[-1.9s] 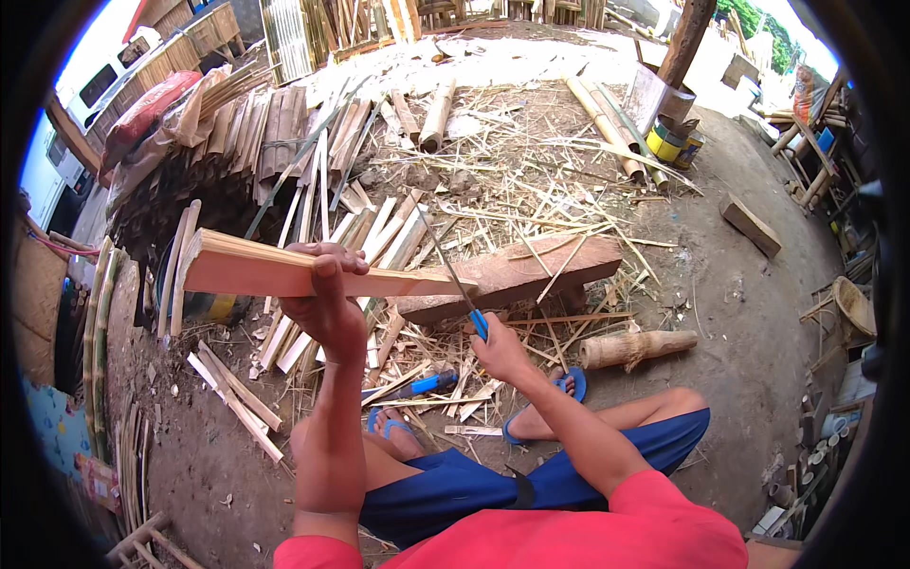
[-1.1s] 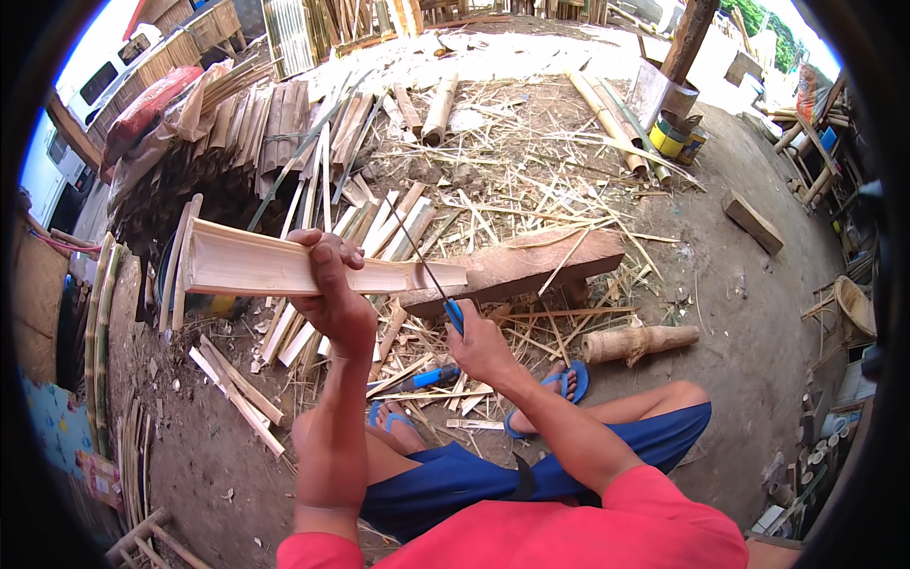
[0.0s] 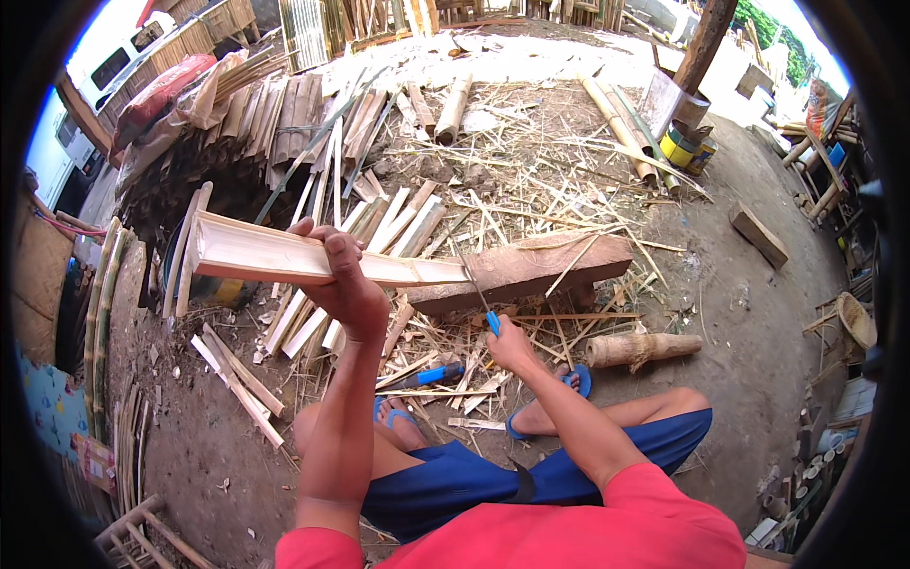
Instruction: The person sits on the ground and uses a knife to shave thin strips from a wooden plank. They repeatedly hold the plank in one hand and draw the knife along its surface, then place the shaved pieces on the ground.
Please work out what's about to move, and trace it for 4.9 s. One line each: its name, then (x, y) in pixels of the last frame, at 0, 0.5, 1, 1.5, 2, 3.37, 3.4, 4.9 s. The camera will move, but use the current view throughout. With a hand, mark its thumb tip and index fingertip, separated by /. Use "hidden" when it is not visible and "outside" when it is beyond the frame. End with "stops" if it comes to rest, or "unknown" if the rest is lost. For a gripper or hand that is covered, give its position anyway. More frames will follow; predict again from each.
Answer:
long knife with blue handle: (478, 289) (450, 280) (486, 297) (493, 309) (466, 316) (355, 347) (356, 347) (479, 278)
bamboo slat with green back: (346, 265) (354, 261) (362, 224) (414, 293) (347, 269) (231, 392) (237, 385) (237, 385)
pale bamboo slat with brownish back: hidden hidden hidden hidden hidden (364, 305) (364, 305) (306, 236)
left hand: (332, 230)/(310, 218) (346, 228)/(306, 212) (430, 247)/(395, 216) (403, 248)/(409, 259) (358, 260)/(356, 261) (294, 413)/(278, 414) (297, 409)/(281, 408) (227, 169)/(226, 147)
right hand: (492, 336)/(500, 328) (475, 341)/(483, 332) (498, 350)/(502, 347) (504, 361)/(511, 357) (492, 367)/(498, 361) (394, 378)/(403, 367) (396, 379)/(404, 368) (505, 353)/(513, 336)

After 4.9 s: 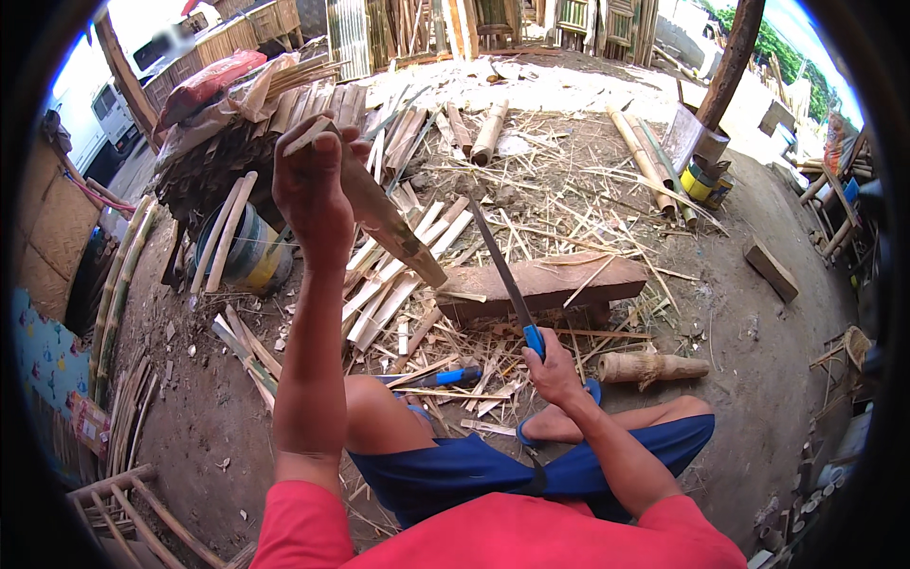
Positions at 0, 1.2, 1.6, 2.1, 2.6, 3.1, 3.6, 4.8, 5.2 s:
long knife with blue handle: (508, 279) (468, 244) (454, 242) (432, 229) (458, 242) (465, 256) (417, 243) (458, 188) (458, 195)
pale bamboo slat with brownish back: (375, 211) (451, 258) (442, 251) (438, 237) (438, 224) (430, 233) (420, 233) (439, 237) (432, 235)
left hand: (328, 139)/(322, 124) (441, 214)/(387, 208) (419, 202)/(374, 196) (421, 183)/(400, 181) (419, 166)/(398, 161) (389, 181)/(372, 181) (369, 193)/(356, 193) (429, 205)/(417, 196) (431, 211)/(414, 201)
right hand: (526, 349)/(534, 335) (507, 334)/(519, 317) (493, 335)/(504, 316) (493, 335)/(505, 317) (500, 324)/(510, 311) (481, 325)/(492, 304) (478, 328)/(488, 311) (498, 307)/(512, 280) (498, 310)/(511, 290)

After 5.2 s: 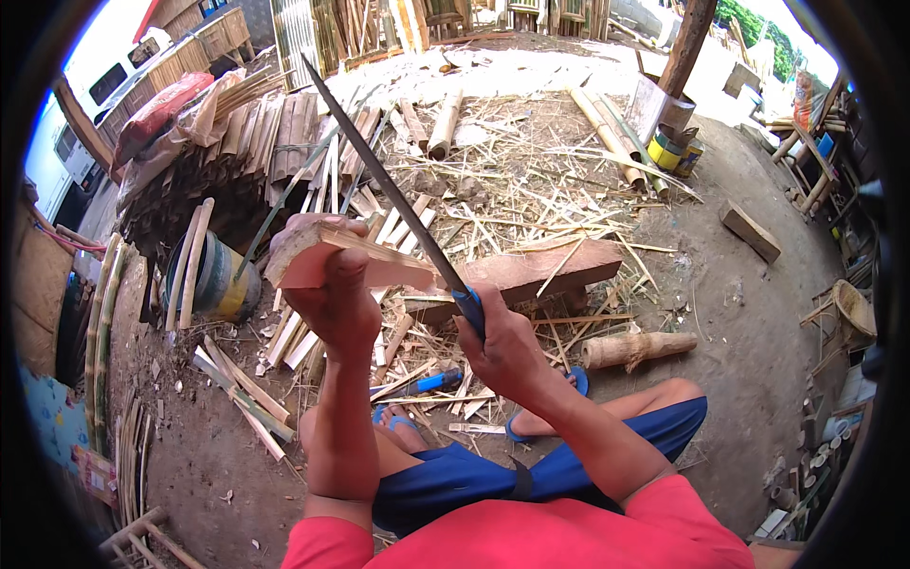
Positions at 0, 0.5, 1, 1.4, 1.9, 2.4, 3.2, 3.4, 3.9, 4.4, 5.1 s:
long knife with blue handle: (402, 206) (421, 246) (400, 246) (477, 276) (418, 267) (469, 289) (446, 201) (446, 267) (431, 217) (422, 262) (427, 275)
pale bamboo slat with brownish back: (370, 263) (370, 262) (372, 266) (342, 269) (368, 265) (350, 266) (387, 238) (397, 223) (395, 212) (371, 243) (354, 238)
left hand: (357, 244)/(342, 231) (341, 242)/(352, 217) (310, 272)/(317, 223) (216, 271)/(240, 232) (270, 278)/(285, 231) (257, 277)/(275, 232) (370, 157)/(316, 136) (405, 152)/(349, 135) (420, 129)/(346, 111) (346, 207)/(322, 175) (364, 203)/(335, 191)
right hand: (460, 324)/(472, 301) (458, 315)/(470, 300) (444, 333)/(451, 308) (483, 327)/(495, 320) (457, 334)/(464, 312) (486, 328)/(495, 319) (486, 319)/(495, 288) (468, 307)/(477, 282) (465, 292)/(473, 268) (460, 323)/(466, 301) (464, 342)/(469, 320)

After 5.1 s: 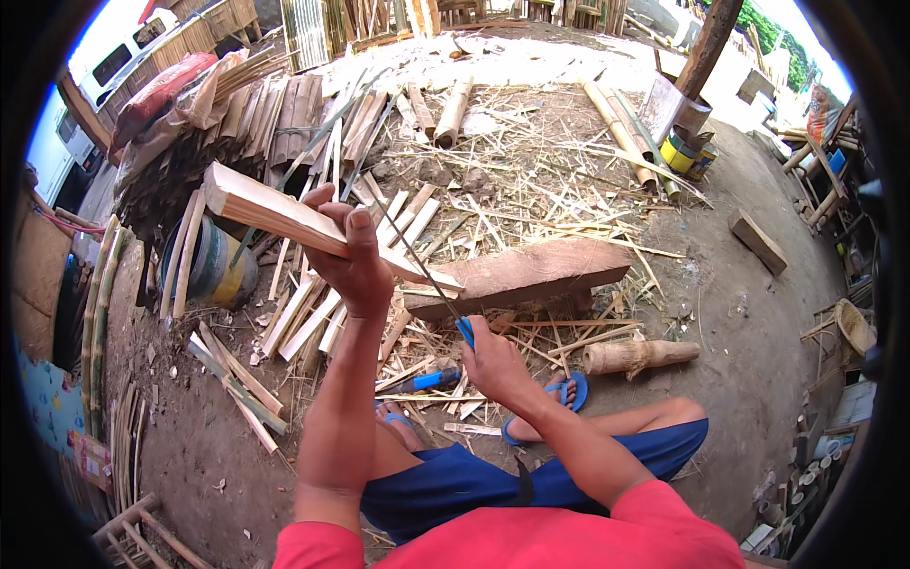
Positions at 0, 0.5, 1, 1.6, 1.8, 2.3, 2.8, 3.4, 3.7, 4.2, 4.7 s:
long knife with blue handle: (428, 276) (473, 307) (505, 306) (502, 311) (503, 313) (419, 262) (457, 277) (439, 287) (469, 295) (486, 299) (482, 297)
pale bamboo slat with brownish back: (348, 242) (353, 241) (353, 211) (380, 211) (393, 212) (384, 260) (357, 280) (363, 283) (355, 282) (357, 277) (361, 253)
left hand: (361, 204)/(329, 188) (336, 219)/(313, 179) (367, 211)/(327, 201) (412, 234)/(403, 217) (430, 238)/(421, 218) (369, 225)/(371, 237) (374, 261)/(368, 264) (359, 258)/(357, 264) (353, 254)/(354, 259) (353, 267)/(357, 254) (348, 246)/(348, 212)
right hand: (464, 349)/(471, 326) (491, 347)/(498, 336) (513, 357)/(522, 355) (504, 364)/(513, 363) (506, 368)/(515, 367) (469, 345)/(477, 312) (474, 345)/(485, 328) (471, 351)/(482, 334) (488, 349)/(497, 337) (501, 342)/(509, 333) (493, 350)/(502, 342)

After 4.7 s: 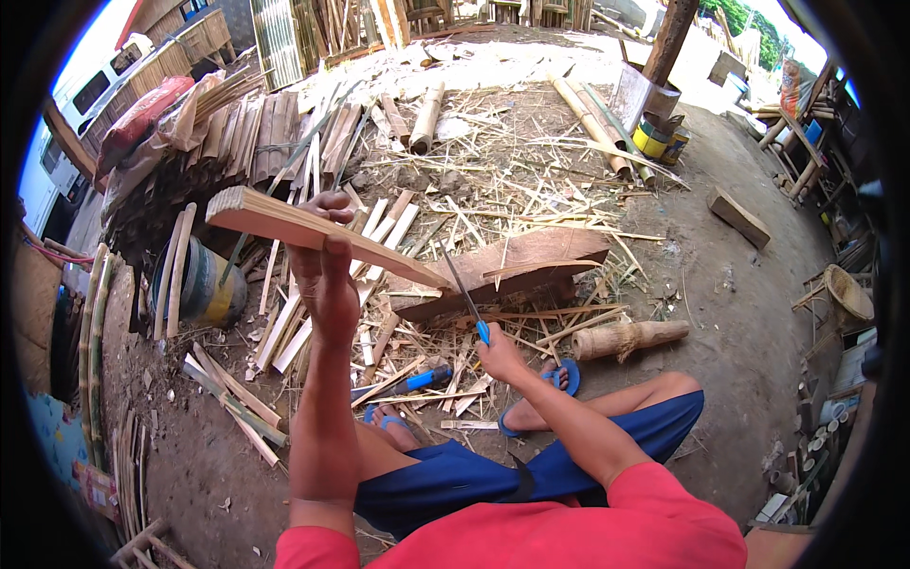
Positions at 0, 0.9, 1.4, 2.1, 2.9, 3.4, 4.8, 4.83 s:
long knife with blue handle: (465, 292) (461, 287) (471, 295) (450, 296) (458, 299) (452, 309) (368, 351) (370, 349)
pale bamboo slat with brownish back: (341, 243) (312, 273) (318, 274) (321, 259) (325, 251) (236, 231) (244, 381) (244, 381)
left hand: (328, 236)/(327, 208) (275, 258)/(294, 251) (284, 254)/(297, 247) (310, 233)/(302, 223) (352, 238)/(331, 230) (290, 251)/(275, 258) (298, 362)/(293, 377) (297, 360)/(294, 375)
right hand: (480, 342)/(489, 334) (476, 324)/(486, 319) (486, 336)/(495, 330) (460, 336)/(470, 325) (473, 339)/(480, 332) (475, 350)/(481, 342) (407, 384)/(412, 371) (410, 383)/(414, 371)

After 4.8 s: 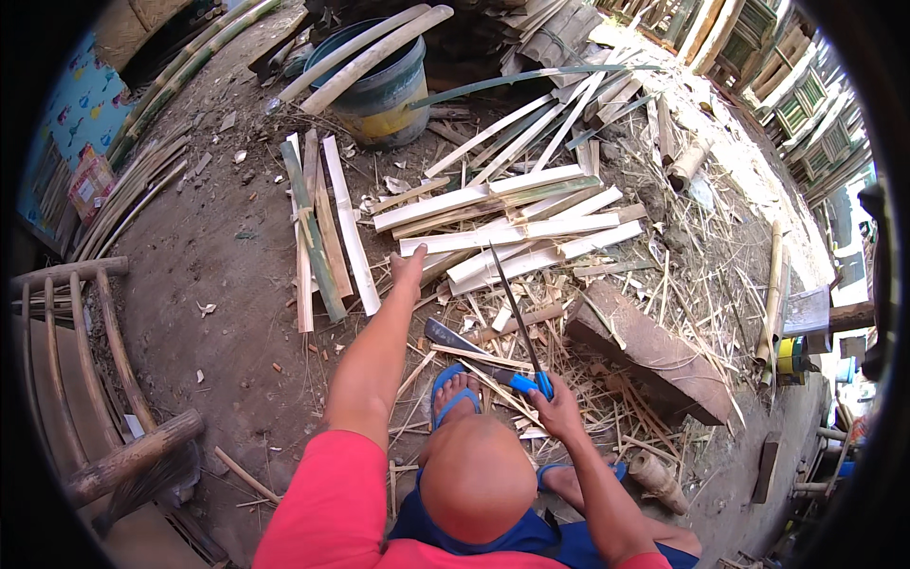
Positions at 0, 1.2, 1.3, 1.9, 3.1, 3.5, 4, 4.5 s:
long knife with blue handle: (520, 321) (669, 394) (689, 395) (842, 404) (765, 395) (728, 404) (683, 310) (722, 352)
thick tan bamboo slat: (510, 235) (798, 386) (819, 425) (810, 490) (810, 517) (828, 485) (798, 433) (793, 460)
left hand: (422, 247)/(399, 253) (879, 318)/(868, 237) unknown
right hand: (531, 390)/(541, 379) (625, 448)/(635, 438) (638, 457)/(652, 442) (744, 509)/(771, 488) (714, 475)/(725, 458) (706, 439)/(718, 429) (642, 434)/(659, 425) (660, 473)/(692, 451)

